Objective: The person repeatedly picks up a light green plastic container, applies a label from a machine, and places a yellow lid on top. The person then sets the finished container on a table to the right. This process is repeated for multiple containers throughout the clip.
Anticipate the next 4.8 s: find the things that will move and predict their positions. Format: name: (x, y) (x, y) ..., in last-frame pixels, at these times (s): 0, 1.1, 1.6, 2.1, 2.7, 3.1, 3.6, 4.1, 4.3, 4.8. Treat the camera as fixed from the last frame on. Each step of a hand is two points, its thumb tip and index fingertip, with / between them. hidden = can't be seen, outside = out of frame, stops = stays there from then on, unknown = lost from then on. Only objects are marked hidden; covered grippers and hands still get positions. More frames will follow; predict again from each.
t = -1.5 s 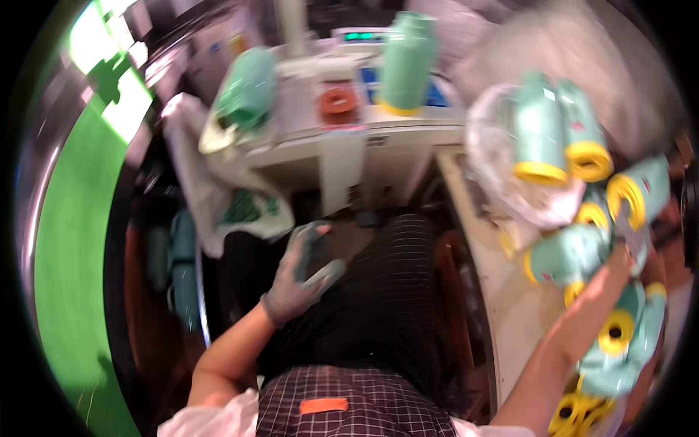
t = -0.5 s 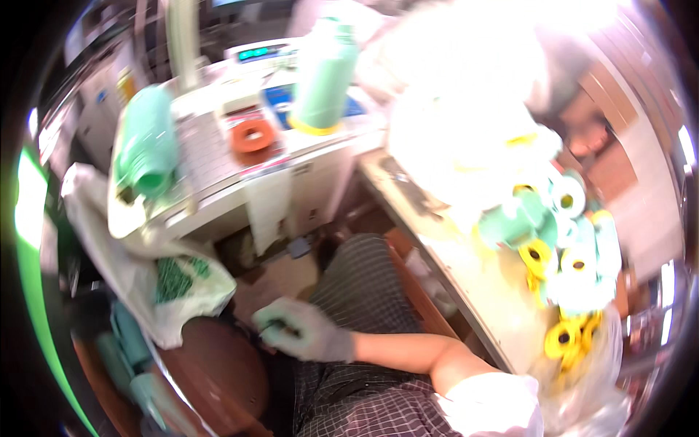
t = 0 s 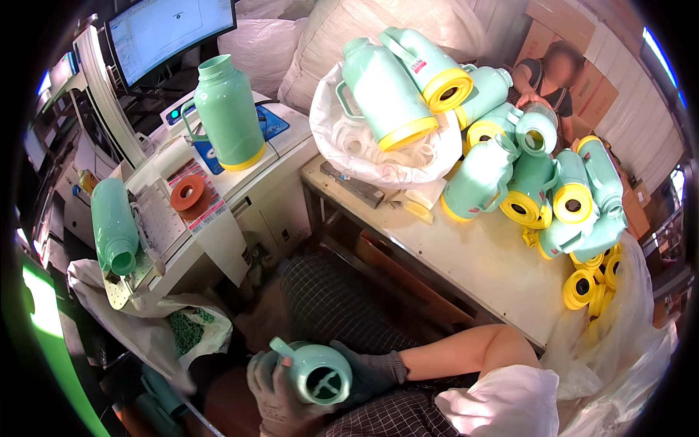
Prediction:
light green jug with handle: (315, 371) (261, 408) (286, 379) (294, 374) (294, 382) (293, 395) (291, 388) (301, 378) (305, 378) (294, 357)
left hand: (334, 404)/(283, 365) (342, 409)/(302, 362) (293, 390)/(266, 348) (298, 370)/(271, 333) (291, 373)/(268, 368) (301, 374)/(288, 360) (282, 355)/(276, 344) (297, 346)/(290, 340) (298, 345)/(289, 337) (235, 263)/(232, 258)
right hand: (328, 397)/(304, 382) (247, 323)/(230, 296) (371, 254)/(374, 257) (432, 156)/(439, 153) (287, 386)/(275, 351) (312, 384)/(300, 366) (302, 377)/(305, 364) (319, 373)/(315, 358) (318, 370)/(313, 354) (318, 340)/(308, 323)

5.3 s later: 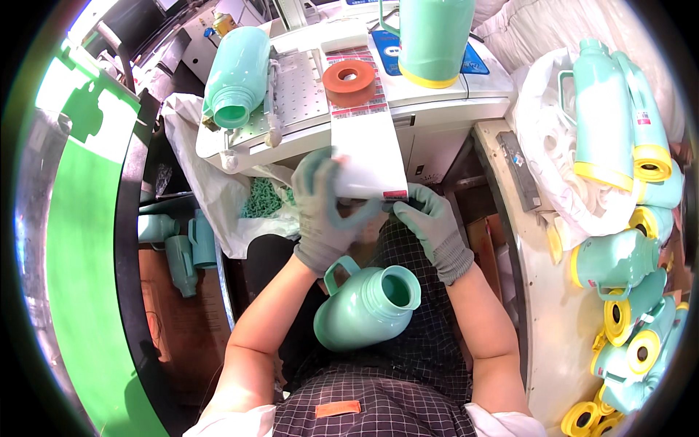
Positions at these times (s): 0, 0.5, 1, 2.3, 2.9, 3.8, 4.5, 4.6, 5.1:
light green jug with handle: (365, 308) (365, 308) (373, 330) (351, 293) (309, 70) (231, 73) (238, 72) stops
light green jug with handle: (238, 74) (238, 74) (238, 74) (238, 74) (190, 238) (303, 326) (344, 314) (343, 312) (353, 316)
small red and white label: (394, 194) (395, 194) hidden (331, 254) (256, 62) hidden hidden hidden hidden
left hand: (371, 190)/(354, 167) (383, 196)/(375, 191) (414, 338)/(417, 329) (293, 262)/(271, 233) (203, 268)/(144, 250) (299, 300)/(282, 271) (315, 267)/(327, 244) (319, 261)/(331, 239) (341, 269)/(346, 246)
right hand: (395, 204)/(389, 191) (392, 209)/(388, 194) (456, 312)/(447, 297) (415, 331)/(430, 276) (358, 135)/(389, 60) (228, 124)/(220, 84) (532, 330)/(559, 323) (565, 360)/(583, 360) (572, 408)/(576, 408)

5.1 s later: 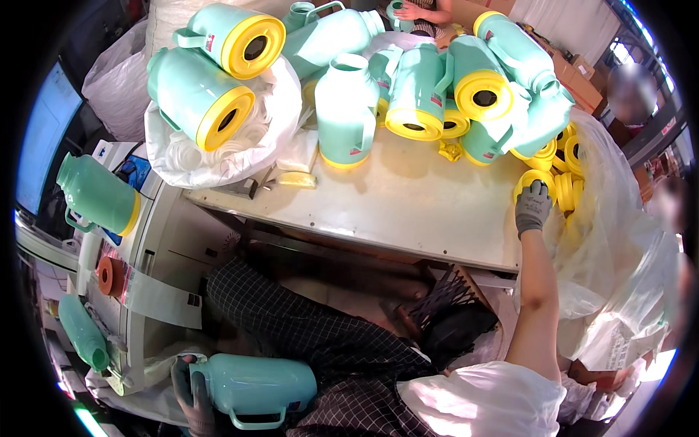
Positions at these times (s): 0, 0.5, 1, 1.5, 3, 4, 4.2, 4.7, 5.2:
light green jug with handle: (256, 386) (250, 400) (255, 355) (233, 373) (396, 37) stops
green jug with yellow base: (98, 194) (98, 194) (98, 194) (98, 194) (98, 194) (87, 184) outside (463, 13) hidden
round yellow lid: (534, 187) (356, 209) (301, 237) (172, 385) (395, 65) stops
left hand: (193, 375)/(190, 359) (194, 401)/(189, 391) (214, 394)/(218, 380) (230, 388)/(232, 375) (254, 359)/(213, 343) (233, 350)/(217, 344) (242, 356)/(222, 347) (250, 357)/(235, 349) (257, 361)/(243, 353)
right hand: (521, 196)/(525, 191) (388, 183)/(394, 180) (342, 221)/(346, 195) (269, 364)/(252, 318) (411, 62)/(410, 65) (85, 132)/(109, 93) outside (470, 55)/(477, 50) (317, 64)/(329, 27)

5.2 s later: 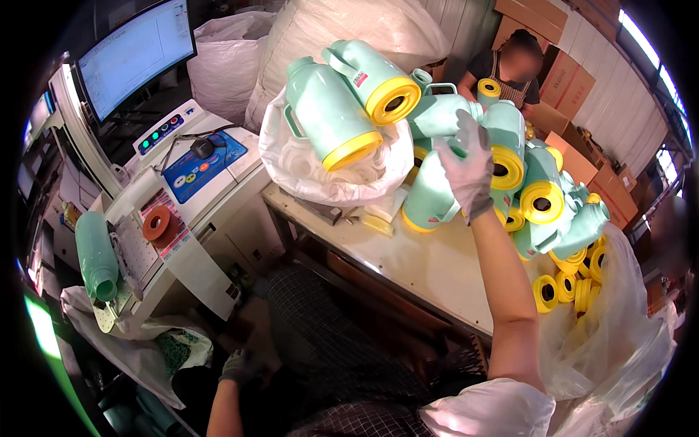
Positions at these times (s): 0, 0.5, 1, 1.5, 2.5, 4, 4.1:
light green jug with handle: hidden hidden hidden hidden hidden (246, 381) (262, 384)
green jug with yellow base: (374, 81) (444, 52) (581, 174) (586, 179) stops
green jug with yellow base: (330, 114) (330, 114) (330, 114) (334, 109) (418, 65) stops
left hand: (264, 365)/(250, 353) (253, 363)/(247, 354) (248, 366)/(235, 362) (263, 362)/(252, 358) (253, 346)/(240, 336) (209, 400)/(182, 384) (210, 397)/(179, 380)
right hand: (445, 142)/(463, 116) (467, 95)/(483, 59) (583, 183)/(602, 167) (364, 151)/(336, 125) (295, 108)/(294, 73) (261, 378)/(254, 347) (272, 374)/(268, 349)

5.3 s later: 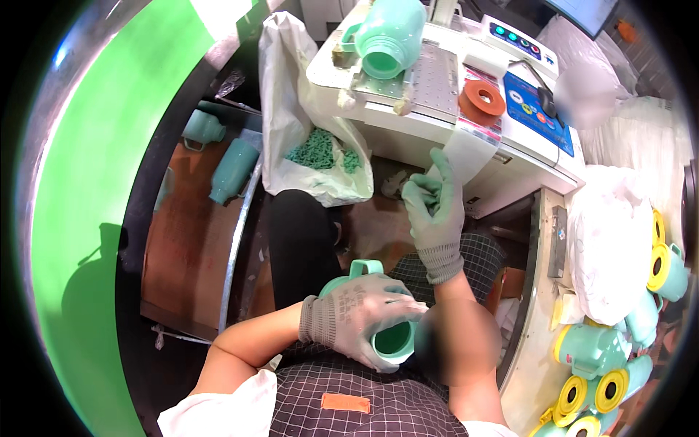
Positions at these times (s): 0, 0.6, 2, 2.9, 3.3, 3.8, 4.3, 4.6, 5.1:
light green jug with handle: (371, 311) (399, 302) (391, 309) (392, 311) (394, 315) (418, 306) stops
white label backing strip: (467, 155) (467, 155) (467, 155) (467, 155) (467, 155) (467, 155) (456, 186) (464, 174) (459, 176)
small red and white label: hidden hidden hidden hidden hidden hidden (456, 239) (460, 221) hidden
small red and white label: hidden hidden hidden hidden hidden hidden (475, 225) (469, 228) (460, 232)
left hand: (391, 363)/(423, 314) (408, 310)/(425, 268) (407, 299)/(406, 280) (435, 281)/(441, 266) (424, 288)/(422, 277) (449, 190)/(435, 170) (452, 219)/(452, 200) (465, 223)/(476, 193) (441, 235)/(444, 229)
right hand: (410, 189)/(434, 155) (587, 306)/(595, 304) (405, 313)/(426, 283) (410, 312)/(425, 299) (417, 321)/(427, 308) (434, 327)/(453, 316) (490, 238)/(483, 223) (475, 230)/(472, 221) (469, 240)/(464, 229)

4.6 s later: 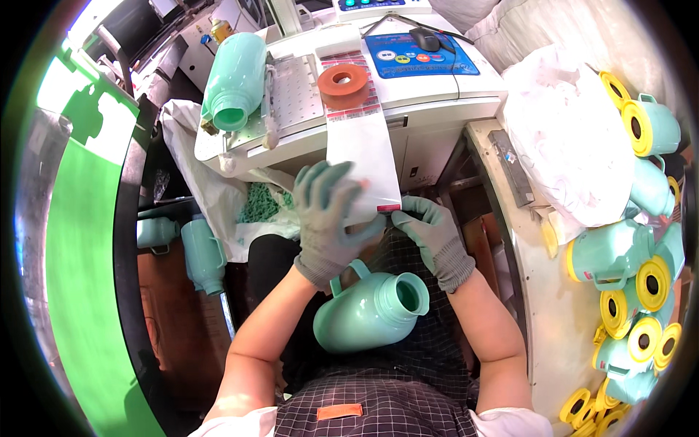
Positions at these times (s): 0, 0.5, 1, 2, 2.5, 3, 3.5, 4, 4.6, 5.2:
light green jug with handle: (235, 80) (235, 80) (235, 80) (235, 80) (235, 80) (235, 80) (235, 80) (228, 76) (292, 327) (327, 322)
light green jug with handle: (368, 312) (368, 312) (368, 312) (368, 312) (373, 311) (347, 302) (346, 300) (420, 147) (220, 83) (234, 75)
white label backing strip: (364, 164) (357, 170) (362, 173) (362, 166) (352, 147) stops
small red and white label: (388, 209) hidden hidden (256, 262) stops
small red and white label: (388, 215) (380, 224) (386, 222) (391, 229) (445, 366) (311, 291) (329, 277) (404, 86) hidden hidden
left hand: (374, 215)/(363, 183) (349, 242)/(344, 236) (312, 234)/(295, 214) (379, 232)/(377, 226) (432, 369)/(436, 358) (303, 295)/(305, 293) (294, 309)/(271, 302) (244, 122)/(255, 99) (299, 309)/(277, 271) (278, 293)/(285, 257)
right hand: (394, 214)/(389, 206) (393, 227)/(385, 218) (398, 227)/(388, 216) (401, 232)/(399, 209) (444, 322)/(437, 305) (399, 349)/(425, 297) (412, 343)/(427, 288) (473, 231)/(509, 181) (233, 131)/(226, 86) (330, 212)/(338, 166)

